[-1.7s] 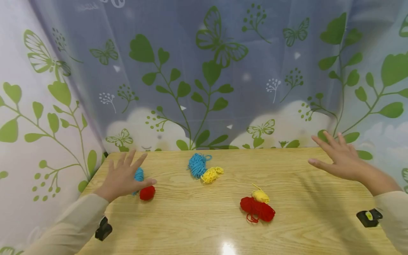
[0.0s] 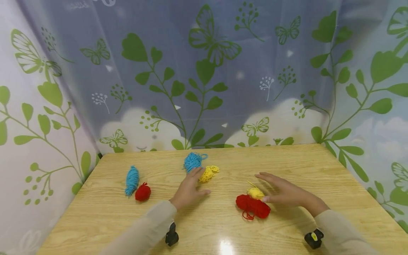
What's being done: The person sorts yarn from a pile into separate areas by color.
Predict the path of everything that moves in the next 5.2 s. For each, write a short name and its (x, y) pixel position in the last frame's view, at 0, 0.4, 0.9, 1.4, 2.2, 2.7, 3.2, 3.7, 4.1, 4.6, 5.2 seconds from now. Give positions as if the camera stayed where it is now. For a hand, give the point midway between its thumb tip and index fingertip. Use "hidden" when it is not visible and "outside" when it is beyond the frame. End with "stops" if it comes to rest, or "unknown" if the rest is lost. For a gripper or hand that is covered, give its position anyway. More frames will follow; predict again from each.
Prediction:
loose yellow yarn bundle: (208, 174) (209, 173) (212, 172) (214, 173) (198, 182) (188, 200) (189, 206) stops
small yellow yarn ball: (256, 193) (255, 193) (255, 193) (254, 192) (254, 192) (254, 192) (254, 192) (255, 188) (255, 179) (226, 182) (197, 209)
left hand: (208, 176) (210, 171) (212, 170) (212, 170) (197, 179) (188, 198) (187, 204) stops
right hand: (256, 184) (252, 187) (250, 189) (249, 189) (249, 189) (249, 189) (249, 189) (251, 184) (250, 176) (224, 178) (196, 205)

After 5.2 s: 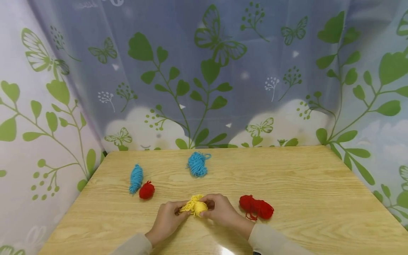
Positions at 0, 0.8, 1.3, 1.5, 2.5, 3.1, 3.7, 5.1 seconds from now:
left hand: (192, 202) (192, 202) (192, 202) (192, 202) (192, 202) (192, 202) (191, 198) (154, 187)

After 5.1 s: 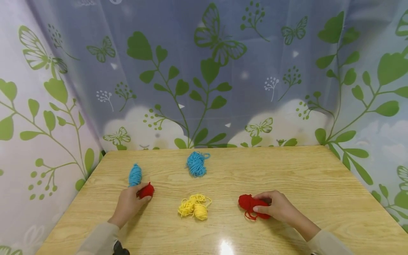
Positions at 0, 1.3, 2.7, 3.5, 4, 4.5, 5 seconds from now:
small red yarn ball: (146, 191) (175, 170) (246, 188) (251, 191) stops
left hand: (152, 186) (180, 168) (247, 182) (250, 184) (250, 184) (249, 183) (241, 175)

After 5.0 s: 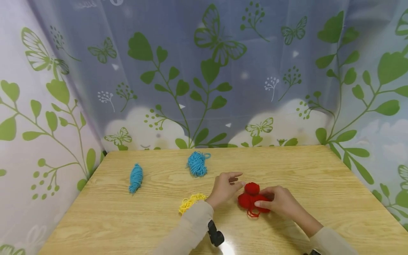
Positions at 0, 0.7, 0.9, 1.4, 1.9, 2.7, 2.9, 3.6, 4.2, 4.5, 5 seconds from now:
left hand: (242, 175) (181, 155) (161, 156) (142, 168) (142, 171) stops
right hand: (254, 195) (254, 197) (254, 197) (254, 197) (255, 197) (250, 180) (242, 172) (207, 155) (198, 156) (197, 159) (199, 163)

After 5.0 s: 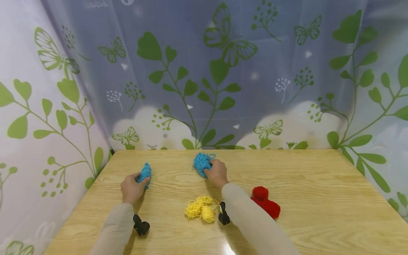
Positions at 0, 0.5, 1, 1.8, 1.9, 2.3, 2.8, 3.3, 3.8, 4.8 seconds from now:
slim blue yarn skein: (145, 175) (145, 175) (145, 175) (145, 175) (145, 174) (146, 175) (163, 172) (193, 172) (207, 179) (209, 179)
plump blue yarn bundle: (203, 164) (203, 164) (212, 162) (223, 178) stops
left hand: (148, 173) (147, 173) (148, 173) (148, 173) (148, 173) (148, 173) (164, 167) (194, 166) (206, 172) (209, 172)
right hand: (206, 165) (206, 166) (216, 164) (230, 179) (229, 178) (229, 179) (229, 177) (230, 177) (229, 178) (230, 181)

